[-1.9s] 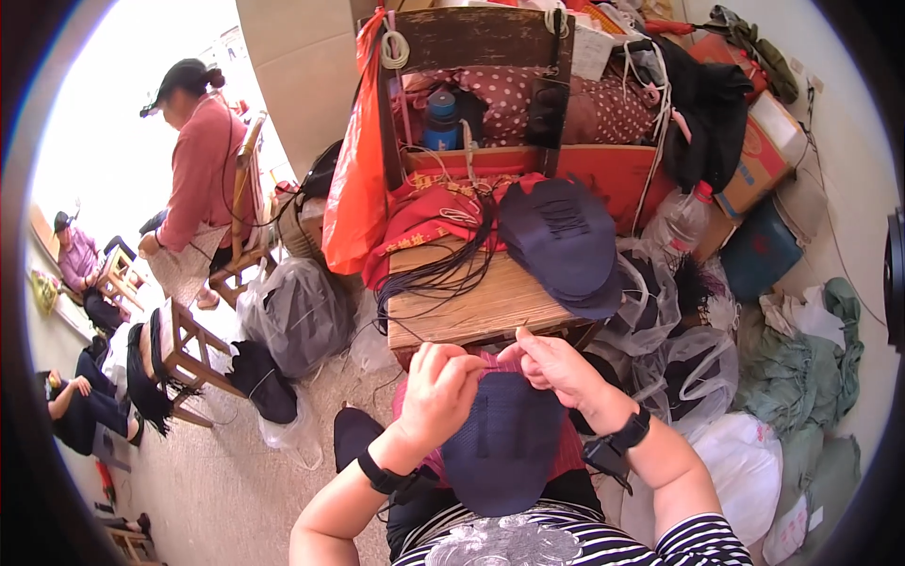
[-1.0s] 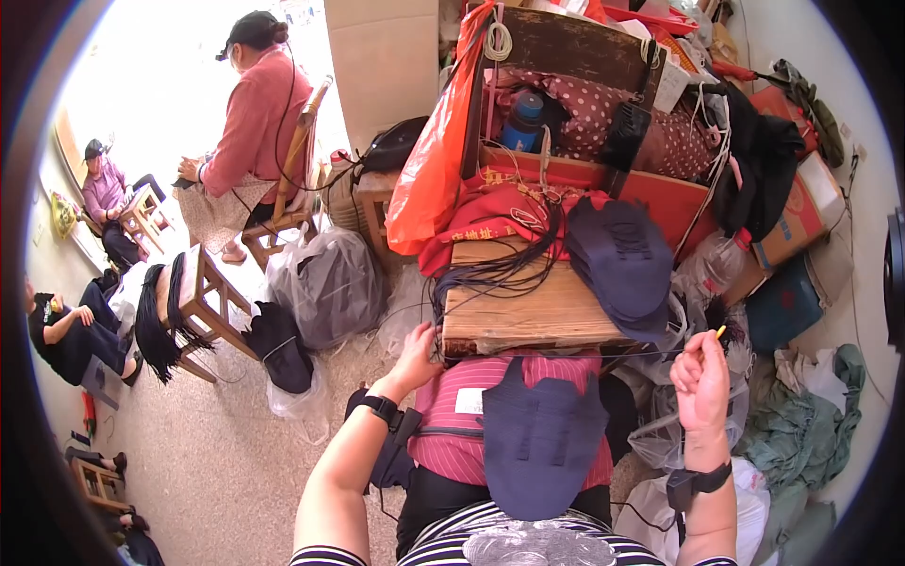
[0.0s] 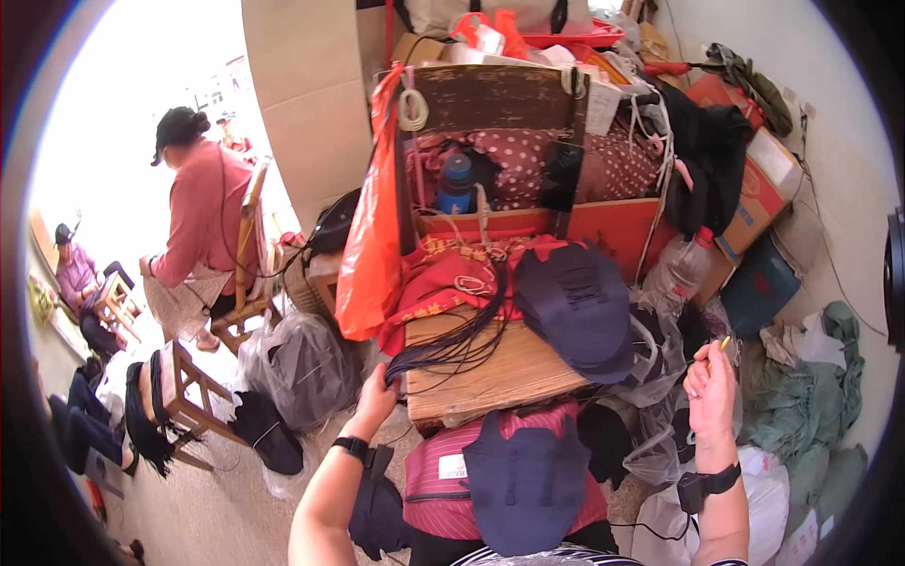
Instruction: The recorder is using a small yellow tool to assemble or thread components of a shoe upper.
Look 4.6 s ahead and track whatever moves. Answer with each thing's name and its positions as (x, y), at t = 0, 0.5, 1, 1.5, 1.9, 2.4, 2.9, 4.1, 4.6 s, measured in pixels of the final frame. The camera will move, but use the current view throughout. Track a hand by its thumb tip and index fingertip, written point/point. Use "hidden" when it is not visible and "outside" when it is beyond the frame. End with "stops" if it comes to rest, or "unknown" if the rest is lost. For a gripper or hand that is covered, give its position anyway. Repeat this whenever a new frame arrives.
yellow lacing needle: (724, 342) (712, 352) (710, 367) (679, 371) (546, 453) (503, 510) (524, 484) (512, 487) (508, 502)
single dark lace: (566, 395) (577, 395) (589, 396) (603, 396) (529, 452) (499, 501) (507, 488) (503, 484) (495, 494)
bundle of dark laces: (464, 337) (503, 347) (509, 354) (518, 371) stops
left hand: (398, 378)/(392, 364) (437, 339)/(434, 322) (477, 337)/(489, 303) (472, 384)/(496, 339) (522, 452)/(535, 438) (496, 489)/(510, 487) (502, 494)/(507, 488) (504, 491)/(512, 483) (488, 492)/(493, 488)
right hand: (719, 342)/(702, 357) (707, 352)/(690, 367) (705, 367)/(690, 382) (670, 376)/(656, 392) (542, 464)/(525, 485) (501, 517)/(494, 537) (532, 491)/(521, 499) (518, 492)/(513, 508) (517, 505)/(516, 517)

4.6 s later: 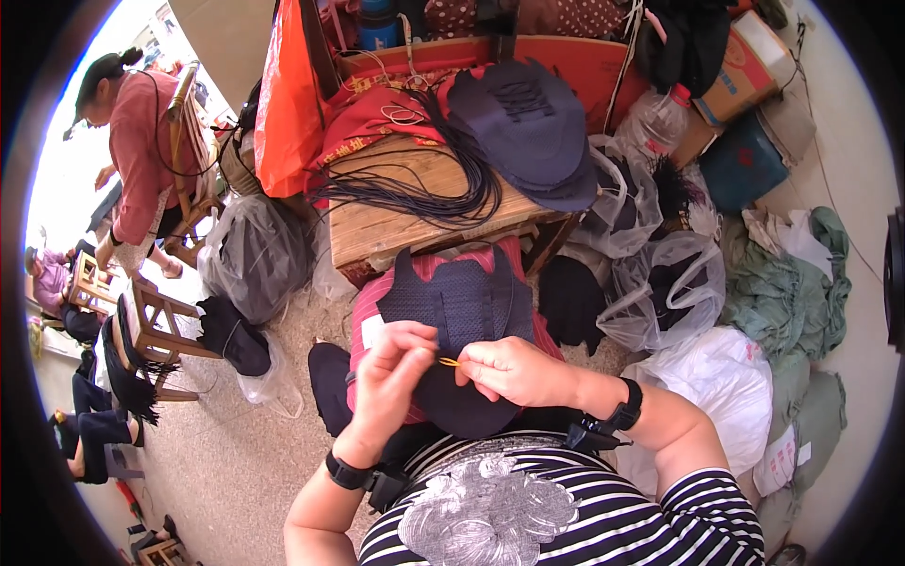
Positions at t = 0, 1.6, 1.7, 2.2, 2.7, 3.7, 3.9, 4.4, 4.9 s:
yellow lacing needle: (454, 364) (416, 318) (433, 318) (457, 326) (462, 326) (472, 321) (490, 310) (480, 316) (481, 317)
navy shoe upper: (460, 333) (464, 339) (481, 338) (497, 342) (497, 342) (503, 340) (508, 338) (518, 344) (517, 345)
single dark lace: (436, 354) hidden hidden (380, 316) (389, 311) (393, 310) hidden hidden hidden
left hand: (426, 351)/(431, 347) (397, 334)/(401, 324) (417, 335)/(419, 325) (438, 341)/(440, 332) (443, 340)/(445, 333) (453, 332)/(447, 327) (470, 324)/(465, 320) (485, 336)/(459, 318) (489, 337)/(461, 315)
right hand: (463, 367)/(466, 384) (502, 331)/(516, 297) (526, 322)/(529, 289) (488, 354)/(484, 283) (493, 356)/(483, 294) (492, 357)/(491, 285) (494, 350)/(494, 280) (505, 294)/(524, 315) (492, 305)/(521, 313)

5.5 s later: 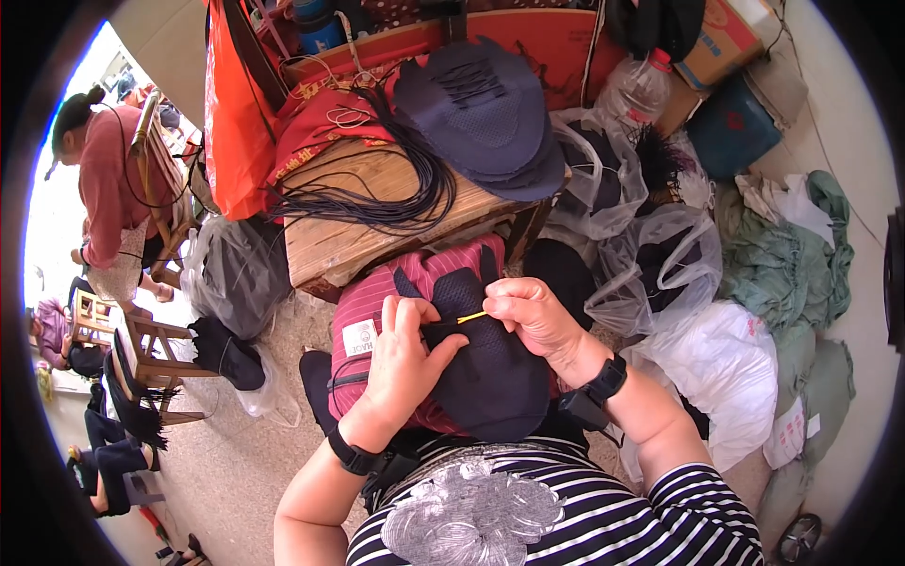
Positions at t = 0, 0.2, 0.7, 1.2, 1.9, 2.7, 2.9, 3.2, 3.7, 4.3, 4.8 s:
yellow lacing needle: (478, 314) (483, 313) (481, 315) (495, 311) (433, 339) (446, 325) (451, 320) (473, 309) (464, 312) (504, 296) (517, 295)
single dark lace: (443, 324) (445, 324) (438, 330) (447, 329) hidden hidden hidden hidden hidden (461, 318) (467, 322)
left hand: (457, 341)/(432, 317) (459, 340)/(432, 316) (460, 341)/(433, 290) (460, 342)/(447, 297) (408, 354)/(411, 351) (424, 341)/(419, 344) (430, 336)/(423, 337) (458, 329)/(450, 328) (475, 340)/(446, 307) (468, 341)/(440, 292) (470, 343)/(444, 292)
right hand: (485, 304)/(508, 325) (494, 296)/(513, 317) (461, 315)/(473, 324) (482, 306)/(491, 336) (479, 356)/(480, 301) (484, 348)/(480, 301) (482, 346)/(478, 301) (507, 307)/(502, 279) (493, 310)/(495, 298) (508, 297)/(494, 290) (496, 292)/(510, 325)

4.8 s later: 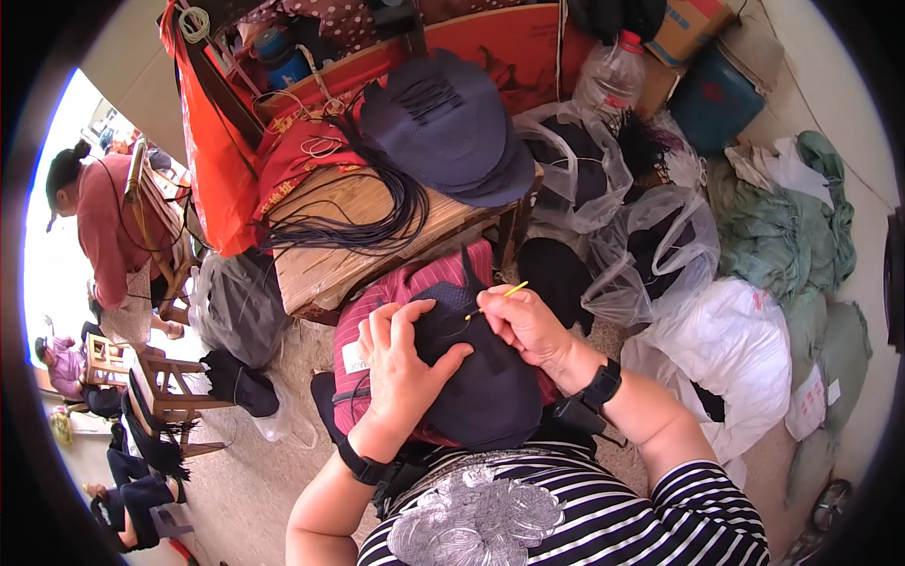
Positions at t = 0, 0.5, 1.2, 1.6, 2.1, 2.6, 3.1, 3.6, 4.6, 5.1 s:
yellow lacing needle: (498, 300) (520, 277) (683, 189) (728, 186) (746, 179) (434, 319) (439, 322) (454, 319) (583, 210) (478, 321)
single dark lace: (451, 331) (459, 316) (530, 275) (556, 265) (561, 263) (424, 343) (428, 342) (424, 341) (464, 313) (452, 319)
left hand: (459, 351)/(425, 305) (451, 359)/(417, 309) (443, 355)/(397, 297) (442, 354)/(398, 300) (445, 355)/(407, 321) (435, 361)/(394, 349) (441, 358)/(397, 347) (432, 355)/(404, 344) (436, 350)/(416, 340) (444, 357)/(416, 335)
right hand: (477, 299)/(494, 330) (494, 282)/(482, 280) (666, 192)/(654, 189) (714, 186)/(703, 182) (729, 174)/(720, 170) (445, 332)/(446, 317) (458, 337)/(460, 323) (459, 328)/(459, 319) (602, 227)/(593, 218) (502, 316)/(494, 311)

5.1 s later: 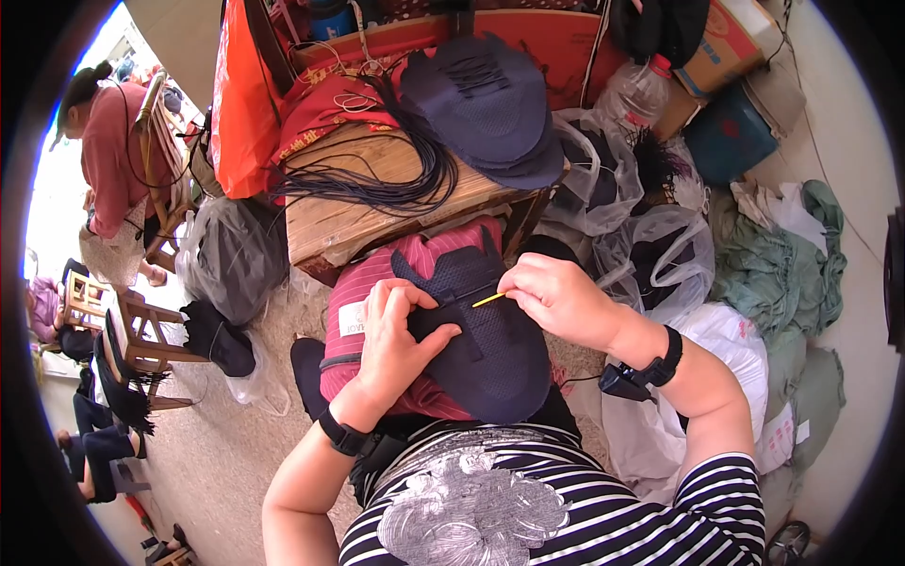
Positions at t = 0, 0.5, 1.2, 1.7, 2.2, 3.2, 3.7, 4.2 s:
yellow lacing needle: (491, 299) (474, 310) (440, 324) (445, 332) (428, 350) (244, 395) (193, 404) hidden
navy shoe upper: (482, 334) (485, 337) (481, 341) (481, 344) (476, 341) (465, 332) stops
single dark lace: (465, 293) (456, 303) (446, 305) (456, 313) (450, 328) (444, 315) (351, 349) (327, 325)
left hand: (448, 332)/(425, 305) (450, 333)/(426, 304) (446, 338)/(423, 319) (441, 351)/(420, 358) (430, 366)/(414, 363) (401, 362)/(394, 359) (233, 368)/(234, 377) (255, 363)/(255, 372)
right hand: (516, 297)/(509, 291) (492, 310)/(486, 304) (466, 320)/(466, 312) (454, 302)/(470, 303) (458, 301)/(473, 303) (484, 252)/(478, 258) (494, 257)/(490, 260) (488, 297)/(474, 278)

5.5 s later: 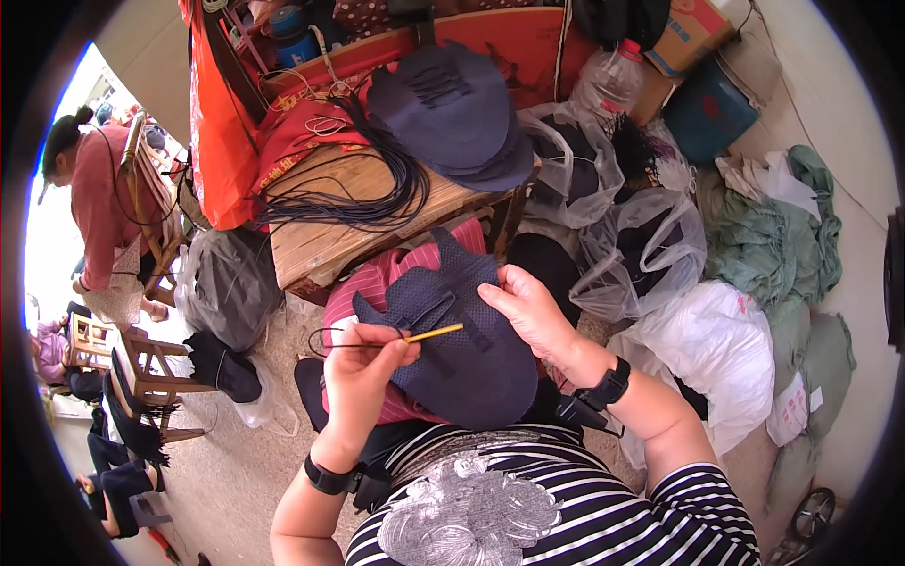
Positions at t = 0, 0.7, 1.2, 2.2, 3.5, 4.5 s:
yellow lacing needle: (433, 333) (442, 342) (458, 331) (483, 316) (646, 197) (539, 238)
single dark lace: (322, 337) (321, 331) (327, 326) (396, 329) (526, 279) (458, 305)
left hand: (399, 342)/(395, 338) (412, 356)/(410, 356) (437, 349)/(431, 345) (442, 404)/(453, 368) (436, 394)/(455, 353) (432, 383)/(448, 350)
right hand: (482, 285)/(477, 284) (494, 303)/(502, 269) (472, 340)/(476, 307) (484, 321)/(468, 313) (634, 201)/(623, 193) (554, 266)/(536, 250)

